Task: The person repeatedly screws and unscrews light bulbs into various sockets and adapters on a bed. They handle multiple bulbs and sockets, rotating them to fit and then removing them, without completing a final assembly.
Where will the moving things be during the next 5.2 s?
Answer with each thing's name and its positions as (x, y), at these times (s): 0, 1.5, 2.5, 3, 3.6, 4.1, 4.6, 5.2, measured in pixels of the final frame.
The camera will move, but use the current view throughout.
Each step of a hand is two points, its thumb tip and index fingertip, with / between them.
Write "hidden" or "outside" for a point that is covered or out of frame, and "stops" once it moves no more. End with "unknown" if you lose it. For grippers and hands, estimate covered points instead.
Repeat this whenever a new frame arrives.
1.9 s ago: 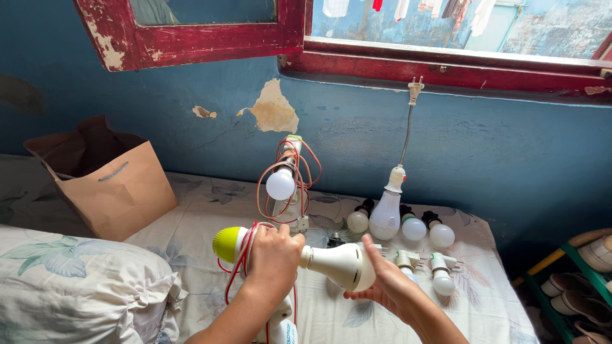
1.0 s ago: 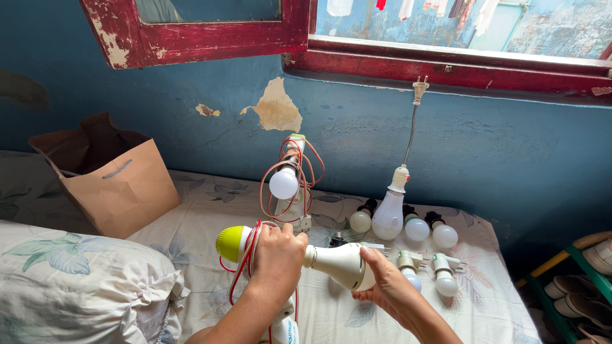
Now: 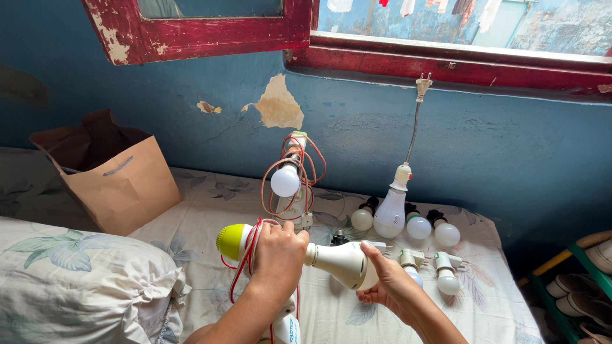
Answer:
right hand: (363, 242)/(353, 271) (370, 247)/(352, 261) (365, 256)/(360, 244) (372, 243)/(352, 262) (365, 250)/(352, 255) (380, 240)/(349, 258) (367, 247)/(358, 268) (373, 251)/(357, 250)

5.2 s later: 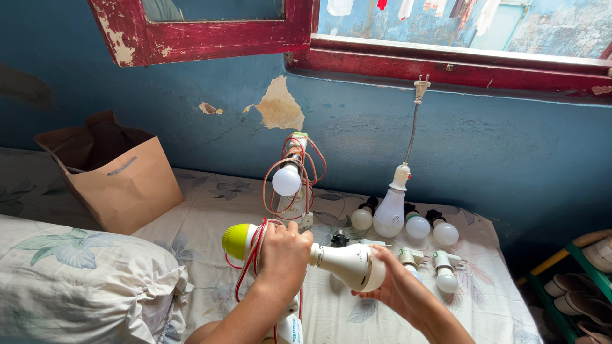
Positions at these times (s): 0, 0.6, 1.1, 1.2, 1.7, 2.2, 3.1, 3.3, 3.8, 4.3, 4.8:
right hand: (373, 249)/(358, 249) (367, 247)/(357, 265) (359, 271)/(366, 246) (360, 265)/(365, 246) (368, 243)/(357, 260) (363, 257)/(364, 242) (369, 252)/(359, 249) (364, 259)/(363, 245) (372, 246)/(360, 259) (370, 258)/(361, 252) (382, 243)/(359, 254)

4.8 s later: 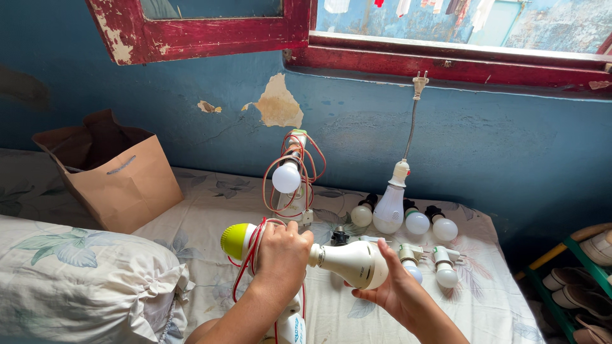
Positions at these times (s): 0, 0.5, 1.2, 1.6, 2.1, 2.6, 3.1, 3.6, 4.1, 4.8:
large white LED bulb: (355, 264) (352, 264) (353, 265) (353, 266) (359, 266) (362, 268) (361, 268) (352, 271) (341, 274) (329, 272)
white desk lamp with lime-green cap and red cord: (293, 302) (291, 300) (291, 300) (291, 300) (291, 300) (290, 298) (285, 296) (272, 292) (264, 288) (261, 289)
left hand: (291, 256)/(297, 249) (291, 255)/(297, 249) (289, 255)/(296, 250) (291, 255)/(298, 248) (290, 254)/(296, 248) (290, 256)/(296, 248) (287, 257)/(293, 247) (279, 247)/(283, 241) (264, 249)/(269, 237) (259, 243)/(263, 232)
right hand: (381, 240)/(358, 251) (368, 255)/(358, 254) (374, 245)/(363, 238) (371, 252)/(361, 253) (378, 253)/(371, 258) (381, 256)/(372, 260) (379, 257)/(368, 258) (373, 257)/(353, 259) (364, 261)/(336, 263) (350, 260)/(314, 265)

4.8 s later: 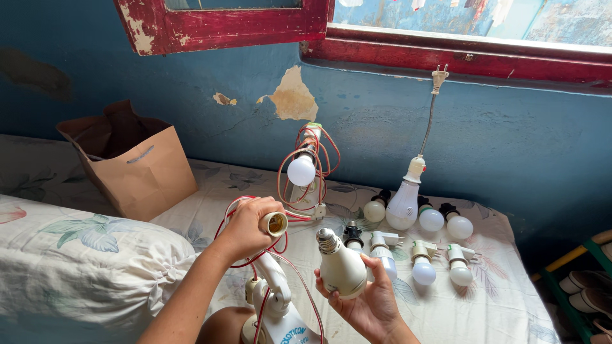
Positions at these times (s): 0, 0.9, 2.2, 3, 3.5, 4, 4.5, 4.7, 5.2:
large white LED bulb: (341, 267) (340, 261) (350, 240) stops
white desk lamp with lime-green cap and red cord: (274, 280) (283, 280) (290, 279) stops
left hand: (273, 235)/(277, 225) (288, 235)/(293, 228) (289, 238)/(294, 230) (289, 235)/(294, 227) stops
right hand: (363, 254)/(326, 258) (361, 248)/(342, 248) (345, 258)/(367, 218) (341, 259)/(362, 216) (345, 237)/(359, 213) (346, 269)/(367, 204) (345, 272)/(349, 210) (342, 266)/(351, 211) (343, 260)/(371, 202)

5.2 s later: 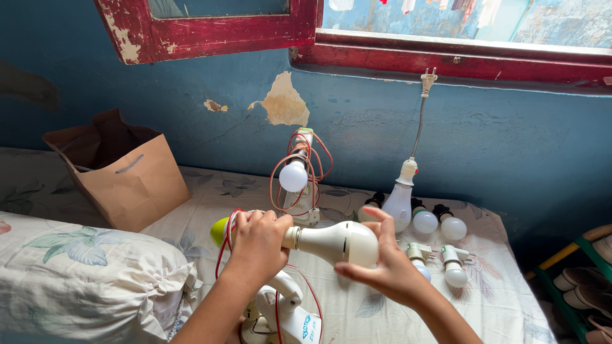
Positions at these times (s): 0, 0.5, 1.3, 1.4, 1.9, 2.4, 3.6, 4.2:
right hand: (338, 266)/(365, 207) (339, 281)/(346, 218) (340, 281)/(352, 217) (339, 280)/(351, 218) (341, 264)/(353, 232) (341, 290)/(365, 210) (343, 281)/(359, 226) (350, 261)/(360, 249)

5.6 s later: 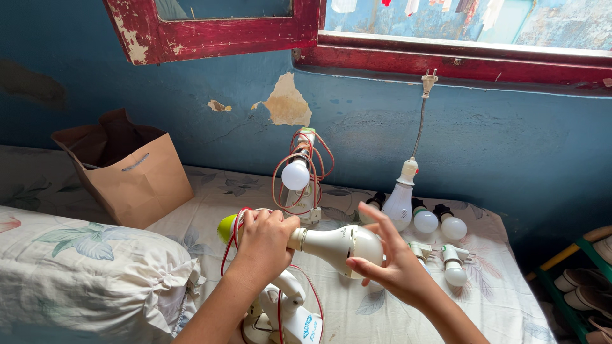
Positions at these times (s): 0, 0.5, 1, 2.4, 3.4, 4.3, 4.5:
right hand: (348, 260)/(360, 207) (339, 283)/(343, 223) (341, 268)/(350, 232) (341, 281)/(350, 224) (341, 279)/(348, 234) stops

